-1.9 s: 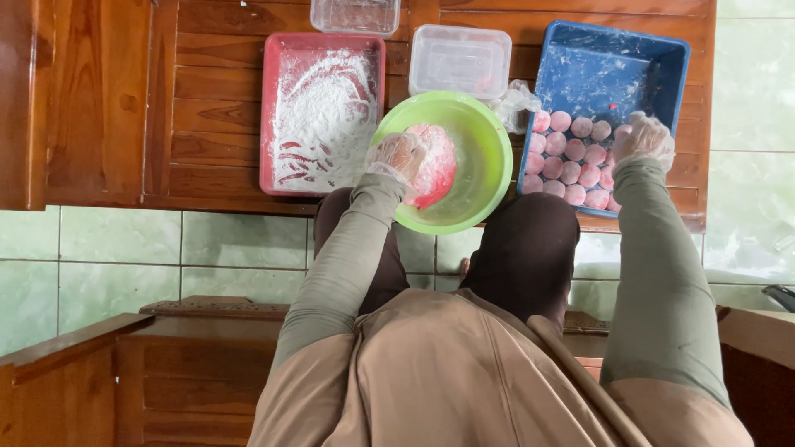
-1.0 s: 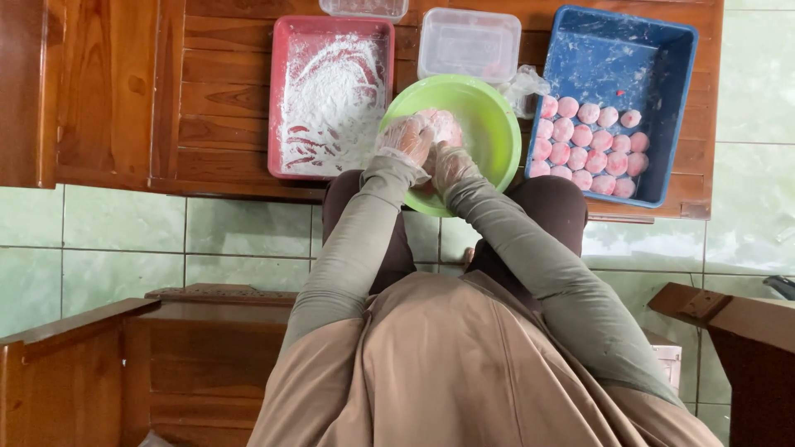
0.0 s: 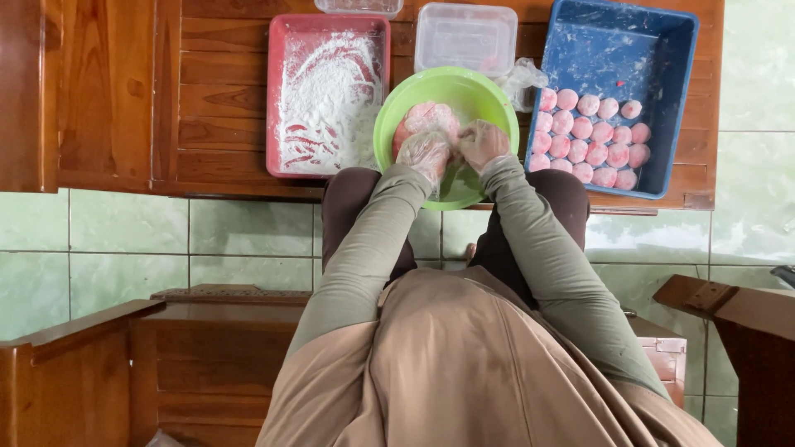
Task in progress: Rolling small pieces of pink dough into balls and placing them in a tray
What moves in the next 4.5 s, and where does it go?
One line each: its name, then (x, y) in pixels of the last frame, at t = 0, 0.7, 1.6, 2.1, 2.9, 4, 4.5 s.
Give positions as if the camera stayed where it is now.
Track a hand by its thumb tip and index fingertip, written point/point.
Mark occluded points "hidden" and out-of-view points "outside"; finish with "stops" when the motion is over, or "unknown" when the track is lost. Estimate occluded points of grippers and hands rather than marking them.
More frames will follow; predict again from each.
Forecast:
small piece of bright pink dough: hidden (443, 137) (435, 134) (406, 108) (462, 133) (429, 123) (442, 149)
left hand: (446, 138)/(445, 147) (447, 137)/(441, 133) (449, 147)/(441, 135) (435, 108)/(428, 100) (459, 144)/(460, 111) (444, 121)/(438, 123) (446, 151)/(442, 150)
right hand: (456, 144)/(457, 138) (442, 152)/(443, 153) (436, 144)/(440, 143) (439, 153)/(443, 148) (440, 132)/(448, 123) (451, 140)/(457, 130) (439, 154)/(447, 150)

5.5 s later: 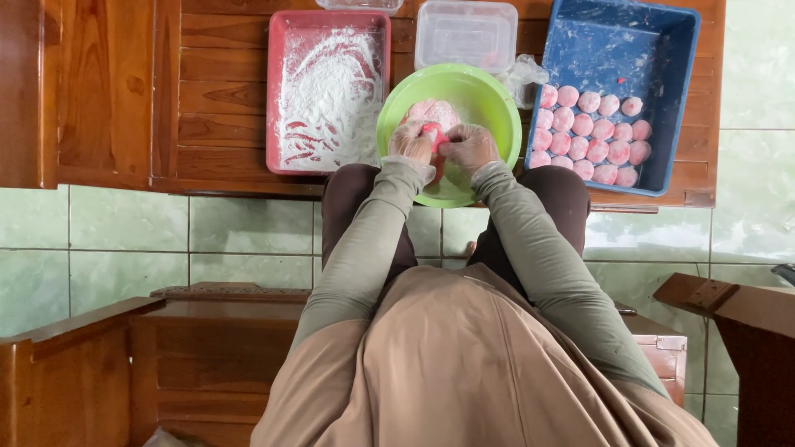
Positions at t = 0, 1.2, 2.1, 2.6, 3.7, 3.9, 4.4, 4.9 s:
small piece of bright pink dough: (435, 134) (430, 124) (444, 136) (454, 122) (443, 114) (443, 115) (477, 128) (451, 124)
left hand: (437, 127)/(436, 128) (425, 111)/(423, 105) (451, 120)/(448, 104) (459, 130)/(450, 129) (453, 124)/(451, 104) (448, 118)/(442, 96) (466, 155)/(462, 157) (450, 116)/(453, 118)
right hand: (436, 148)/(443, 141) (450, 131)/(451, 146) (432, 149)/(434, 105) (455, 127)/(460, 124) (455, 119)/(443, 116) (468, 117)/(475, 100) (481, 109)/(487, 107) (452, 135)/(445, 113)

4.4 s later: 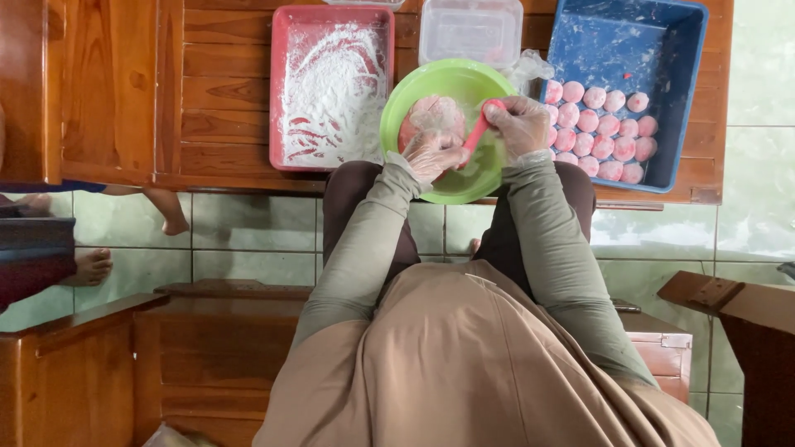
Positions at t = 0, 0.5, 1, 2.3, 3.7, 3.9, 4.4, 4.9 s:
small piece of bright pink dough: (481, 127) (454, 123) (457, 120) (448, 120) (451, 142) (443, 117) (455, 126) (451, 124)
left hand: (469, 153)/(466, 156) (453, 115)/(456, 117) (455, 121)/(448, 114) (459, 126)/(452, 106) (456, 117)/(444, 106) (450, 115)/(437, 100) (472, 130)/(460, 117) (434, 109)/(438, 116)
right hand: (484, 108)/(491, 106) (455, 134)/(449, 112) (447, 123)/(458, 107) (469, 119)/(453, 116) (446, 146)/(446, 109) (456, 132)/(465, 96) (452, 128)/(462, 125) (466, 117)/(473, 119)

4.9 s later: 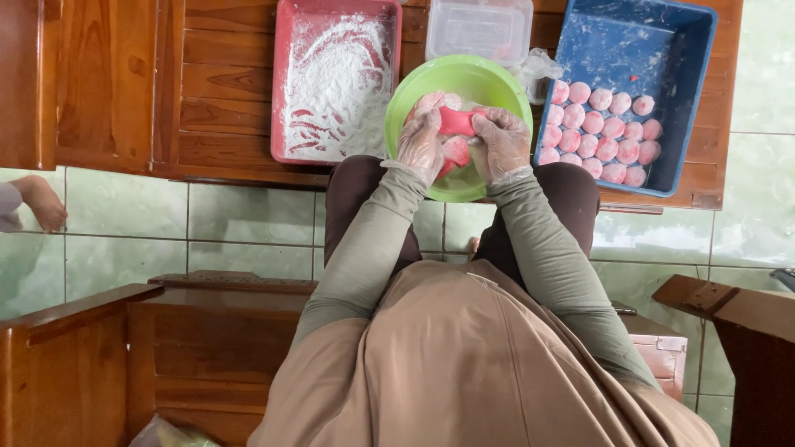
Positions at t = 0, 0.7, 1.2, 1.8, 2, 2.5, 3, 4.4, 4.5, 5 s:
small piece of bright pink dough: (457, 122) (462, 127) (477, 138) (478, 143) (486, 141) (465, 133) (458, 124) (453, 121) (455, 124) (473, 143)
left hand: (441, 106)/(445, 114) (459, 118)/(458, 121) (481, 159)/(481, 141) (488, 151)/(486, 136) (489, 163)/(490, 136) (463, 123)/(466, 119) (464, 121)/(465, 107) (458, 120)/(452, 94) (467, 128)/(459, 99) (482, 147)/(470, 95)
right hand: (473, 116)/(480, 118) (452, 131)/(463, 115) (483, 113)/(488, 118) (475, 122)/(486, 119) (491, 108)/(500, 106) (460, 140)/(470, 104) (453, 129)/(466, 107) (476, 121)/(483, 98) (469, 126)/(474, 105) (468, 131)/(470, 129)

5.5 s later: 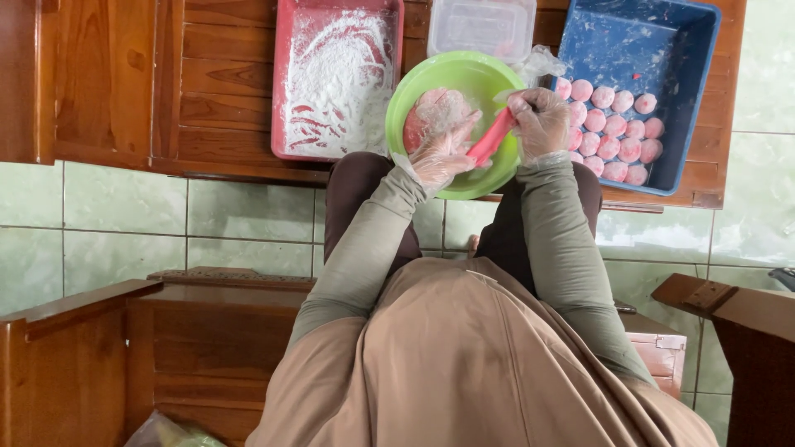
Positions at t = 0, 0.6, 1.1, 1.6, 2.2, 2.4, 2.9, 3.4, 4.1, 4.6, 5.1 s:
small piece of bright pink dough: (492, 137) (451, 117) (461, 121) (461, 110) (450, 117) (466, 122) (476, 130) (454, 123) (464, 126) (467, 131) (478, 136)
left hand: (481, 167)/(482, 109) (458, 121)/(451, 99) (463, 119)/(459, 110) (441, 101)/(444, 90) (458, 124)/(457, 101) (462, 127)/(463, 93) (484, 143)/(479, 128) (445, 108)/(449, 117) (473, 122)/(468, 121) (451, 119)/(454, 125) (469, 125)/(467, 145)
right hand: (509, 96)/(511, 100) (457, 131)/(464, 96) (467, 119)/(476, 118) (499, 104)/(512, 101) (477, 117)/(483, 99) (462, 126)/(465, 118) (482, 110)/(485, 118) (454, 130)/(468, 111) (467, 119)/(474, 118) (492, 109)/(474, 115) (488, 105)/(483, 114)

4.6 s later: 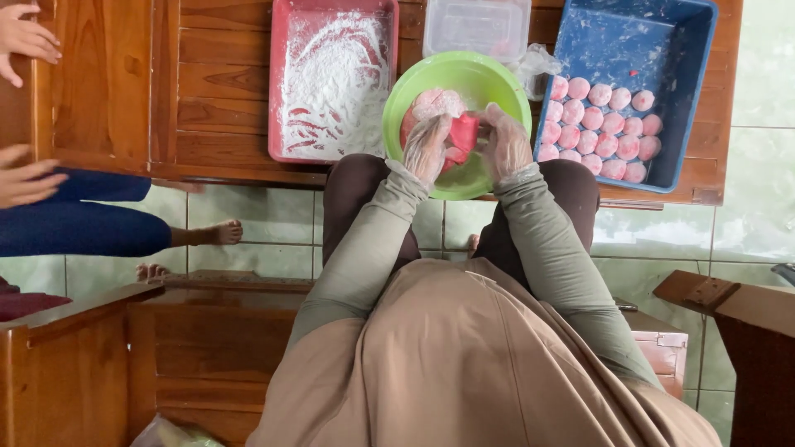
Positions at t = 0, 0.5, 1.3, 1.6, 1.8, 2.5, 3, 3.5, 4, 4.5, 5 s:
small piece of bright pink dough: (463, 130) (475, 136) (460, 115) (460, 127) (473, 123) (453, 126) (467, 125) (476, 114) (466, 123) (461, 128) (460, 134)
left hand: (448, 119)/(451, 125) (466, 125)/(464, 145) (463, 128)/(458, 109) (474, 126)/(467, 120) (468, 119)/(467, 113) (473, 126)/(468, 119) (460, 122)/(462, 122) (462, 121)/(452, 97) (464, 113)/(467, 118) (466, 115)/(466, 115) (459, 117)/(471, 95)
right hand: (488, 108)/(470, 115) (484, 104)/(480, 113) (476, 110)/(481, 115) (469, 116)/(476, 122) (497, 98)/(495, 107) (460, 127)/(463, 106) (461, 126)/(469, 107) (471, 113)/(486, 100) (456, 126)/(473, 124) (461, 122)/(468, 123) (471, 127)/(482, 86)

